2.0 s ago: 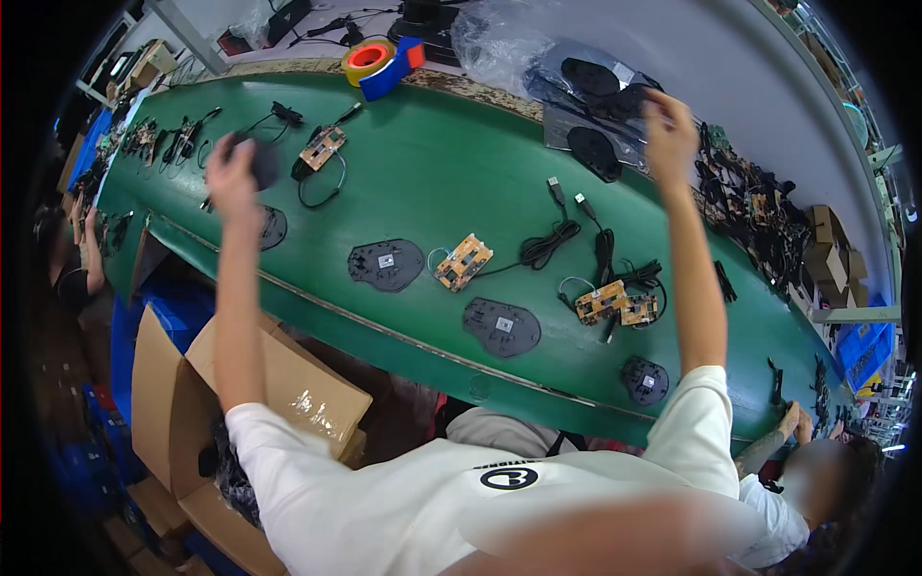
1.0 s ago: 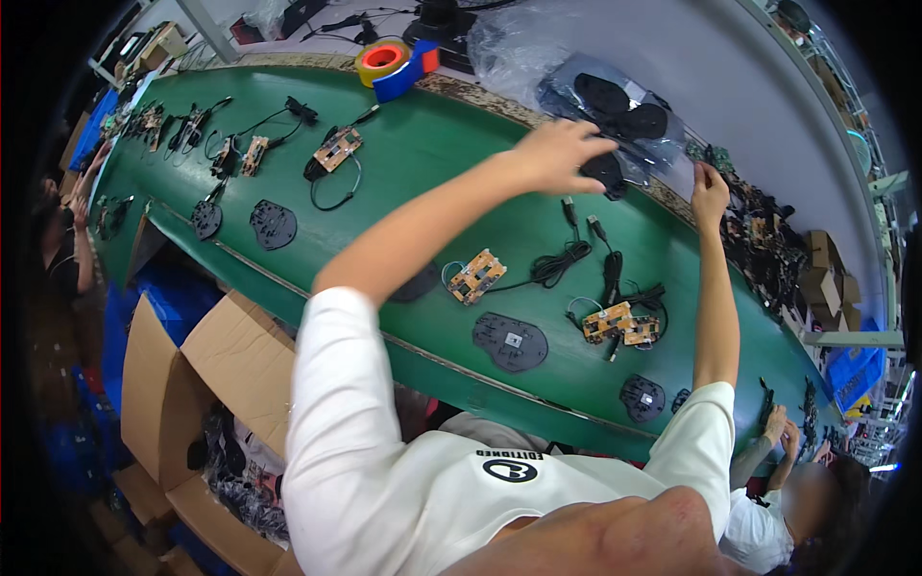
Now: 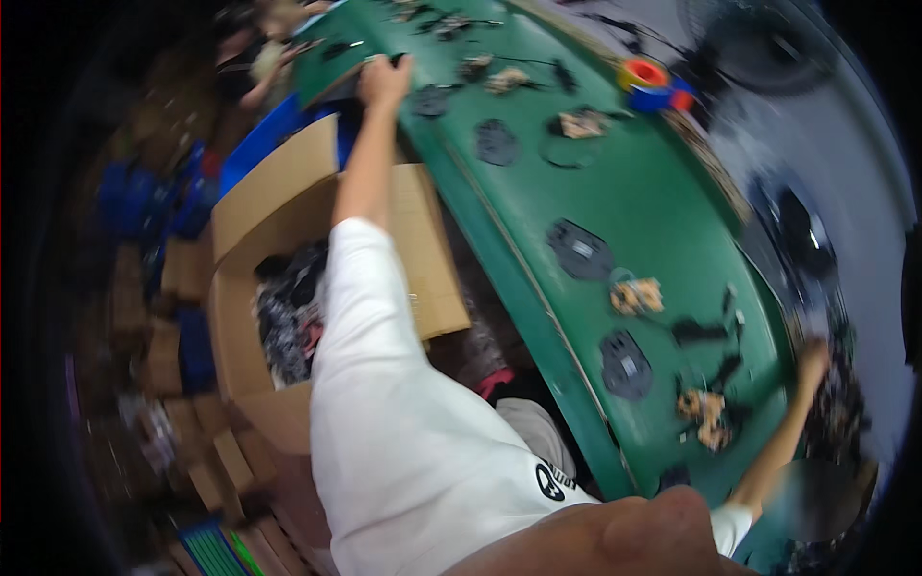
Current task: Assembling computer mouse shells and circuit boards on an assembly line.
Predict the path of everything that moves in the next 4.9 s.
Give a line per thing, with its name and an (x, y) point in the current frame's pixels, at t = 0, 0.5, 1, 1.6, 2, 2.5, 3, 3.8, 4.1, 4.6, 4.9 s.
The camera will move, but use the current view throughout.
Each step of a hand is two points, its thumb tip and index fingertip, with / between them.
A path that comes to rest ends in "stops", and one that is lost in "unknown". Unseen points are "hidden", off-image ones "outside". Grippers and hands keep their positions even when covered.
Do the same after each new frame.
black mouse base shell: (392, 63) (376, 88) (388, 88) hidden hidden hidden hidden (384, 92) stops
small clear sensor lens: hidden hidden hidden hidden (518, 190) (506, 187) (467, 151) (405, 146) stops
small clear sensor lens: hidden hidden hidden hidden hidden hidden hidden hidden (463, 133) (469, 140) (422, 120)
left hand: (409, 57)/(384, 63) (370, 59)/(347, 72) (398, 96)/(383, 79) (413, 107)/(394, 75) (419, 108)/(395, 71) (409, 90)/(389, 70) stops
right hand: (809, 345)/(813, 334) (753, 321)/(754, 329) (550, 183)/(559, 180) (525, 189)/(534, 188) (527, 188)/(526, 181) (499, 159)/(513, 157) (490, 163)/(503, 164) (457, 121)/(456, 117) (477, 129)/(470, 126) (482, 139)/(480, 136) (428, 119)/(439, 117)

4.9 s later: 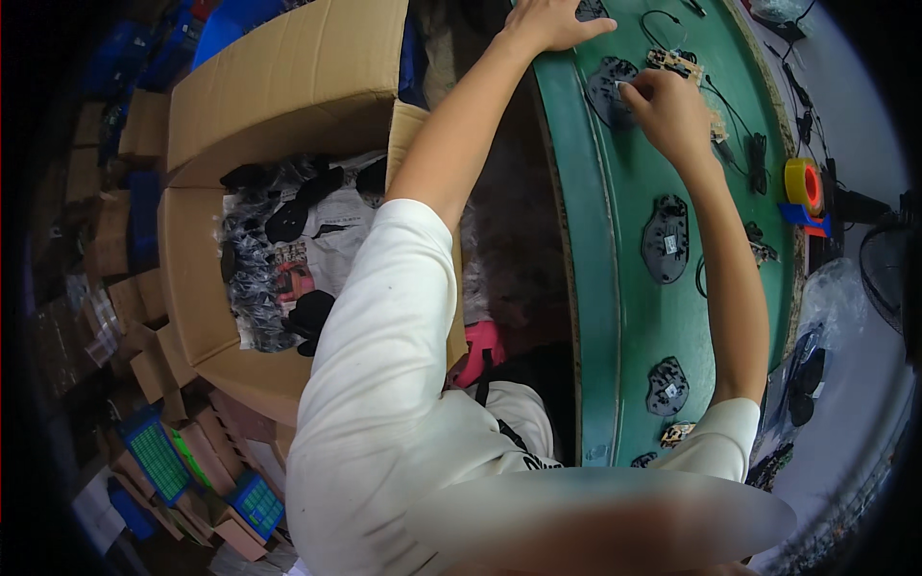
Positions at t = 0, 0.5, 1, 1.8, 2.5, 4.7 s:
black mouse base shell: (591, 12) hidden hidden outside (614, 47) (614, 47)
left hand: (612, 24)/outside (617, 31)/outside (619, 30)/outside outside (649, 470)/(653, 463) (273, 292)/(270, 264)
right hand: (625, 87)/(635, 91) (712, 231)/(716, 234) (676, 253)/(685, 255) (765, 416)/(764, 421) (626, 466)/(635, 475) (772, 411)/(780, 406)

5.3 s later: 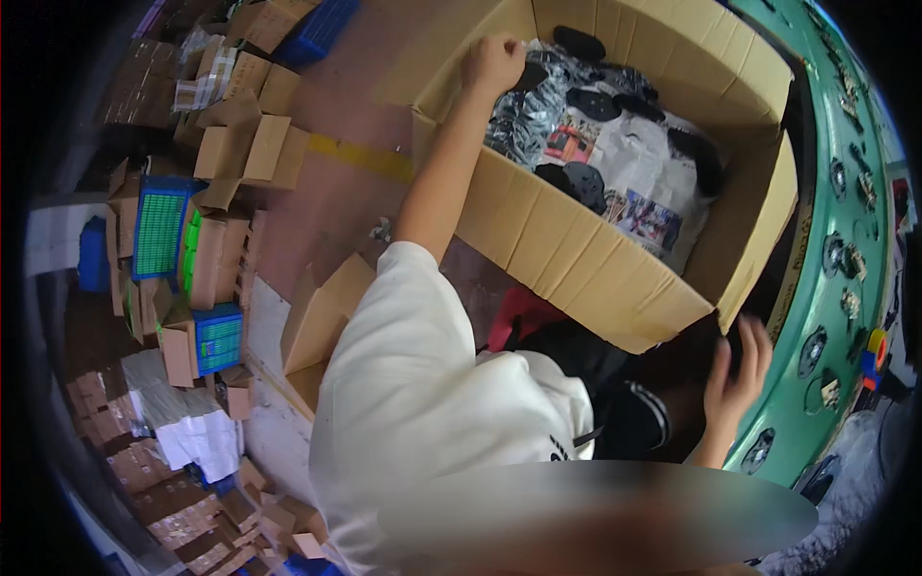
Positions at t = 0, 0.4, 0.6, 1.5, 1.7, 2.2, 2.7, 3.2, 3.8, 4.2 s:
large open cardboard box: (605, 166) (617, 152) (620, 149) (618, 140) (615, 149) stops
bunch of clear plastic bags: hidden hidden hidden hidden hidden hidden hidden (519, 116) (512, 95) (536, 131)
left hand: (525, 51)/(521, 52) (524, 114)/(512, 128) (530, 100)/(520, 112) (530, 112)/(513, 117) (506, 77)/(496, 78) (509, 96)/(497, 97) (524, 87)/(511, 70) (542, 100)/(539, 100) (539, 40)/(538, 47) (521, 146)/(521, 118)
right hand: (726, 345)/(742, 324) (667, 246)/(687, 267) (672, 236)/(693, 262) (695, 332)/(715, 319) (670, 416)/(682, 410) (649, 346)/(672, 335) (655, 325)/(677, 313) (653, 305)/(672, 296) stops

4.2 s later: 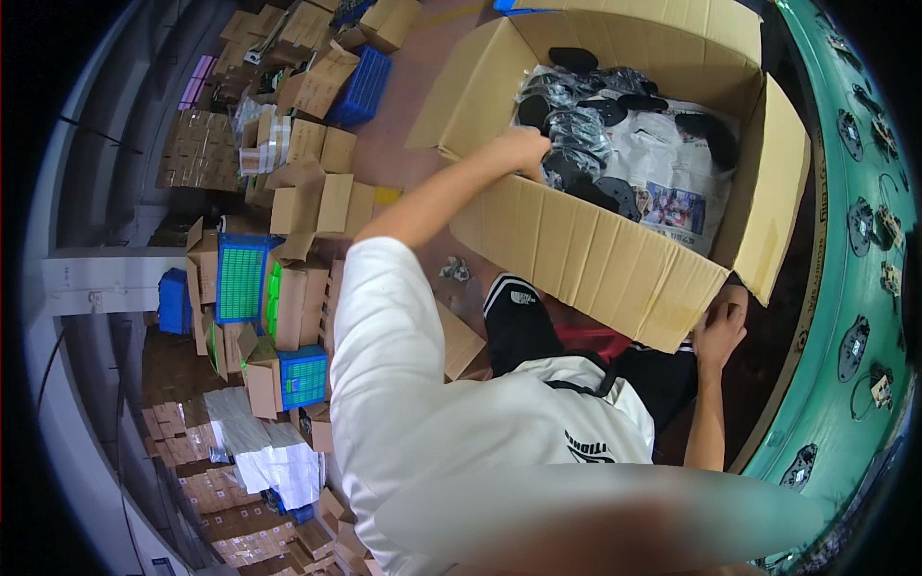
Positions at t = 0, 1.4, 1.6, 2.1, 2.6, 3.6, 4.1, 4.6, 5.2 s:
bunch of clear plastic bags: (555, 161) (575, 153) (581, 155) (562, 127) (562, 130) (564, 131) (580, 113) (573, 137) (553, 154)
left hand: (543, 179)/(540, 152) (617, 134)/(613, 117) (614, 130)/(605, 126) (598, 107)/(583, 98) (591, 117)/(587, 110) (586, 105)/(578, 104) (583, 77)/(572, 87) (596, 126)/(594, 117) (587, 134)/(573, 118)

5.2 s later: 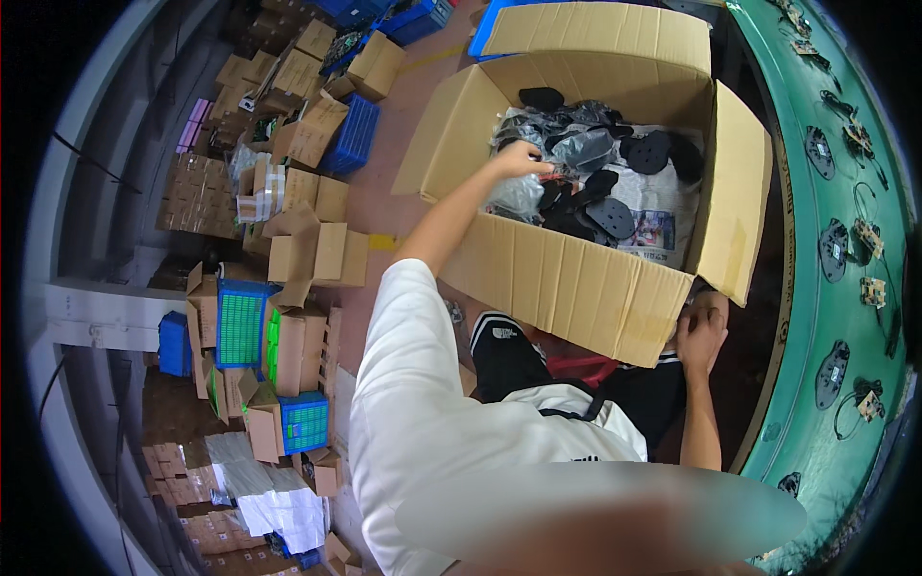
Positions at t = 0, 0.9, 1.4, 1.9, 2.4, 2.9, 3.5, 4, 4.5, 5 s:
bunch of clear plastic bags: (520, 193) (477, 136) (499, 164) (483, 177) (508, 175) (517, 187) (581, 201) (458, 163) (485, 147) (499, 161)
left hand: (550, 168)/(536, 154) (474, 100)/(469, 103) (518, 139)/(506, 141) (497, 130)/(480, 149) (544, 136)/(534, 137) (542, 156)/(528, 158) (585, 165)/(575, 166) (488, 145)/(485, 143) (480, 124)/(472, 131) (497, 141)/(496, 137)

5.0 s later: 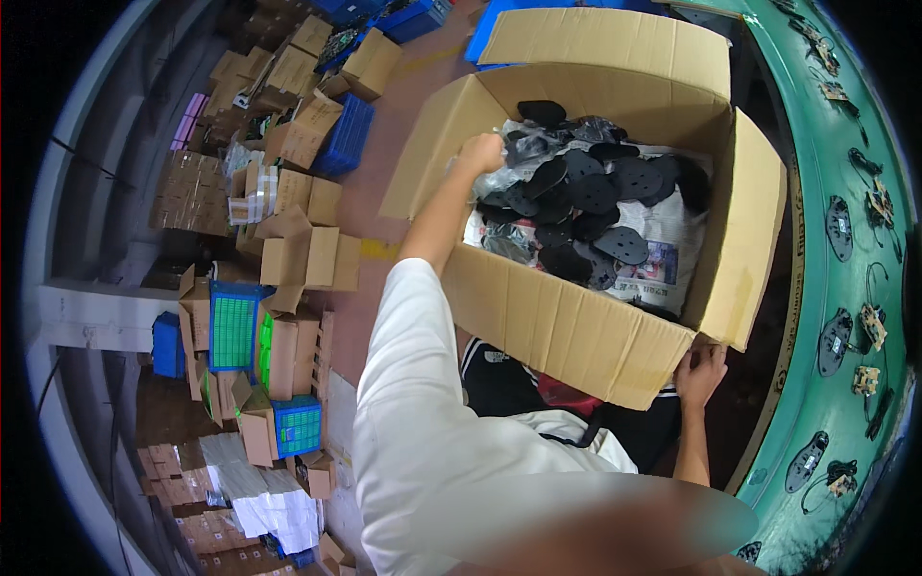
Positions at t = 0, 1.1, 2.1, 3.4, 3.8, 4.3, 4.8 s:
bunch of clear plastic bags: (497, 176) (495, 157) (495, 154) (555, 156) (529, 145) (572, 181) (566, 244)
left hand: (496, 155)/(495, 150) (492, 136)/(489, 126) (498, 136)/(494, 127) (570, 133)/(559, 124) (576, 144)/(569, 133) (629, 186)/(607, 178) (582, 229)/(577, 226)

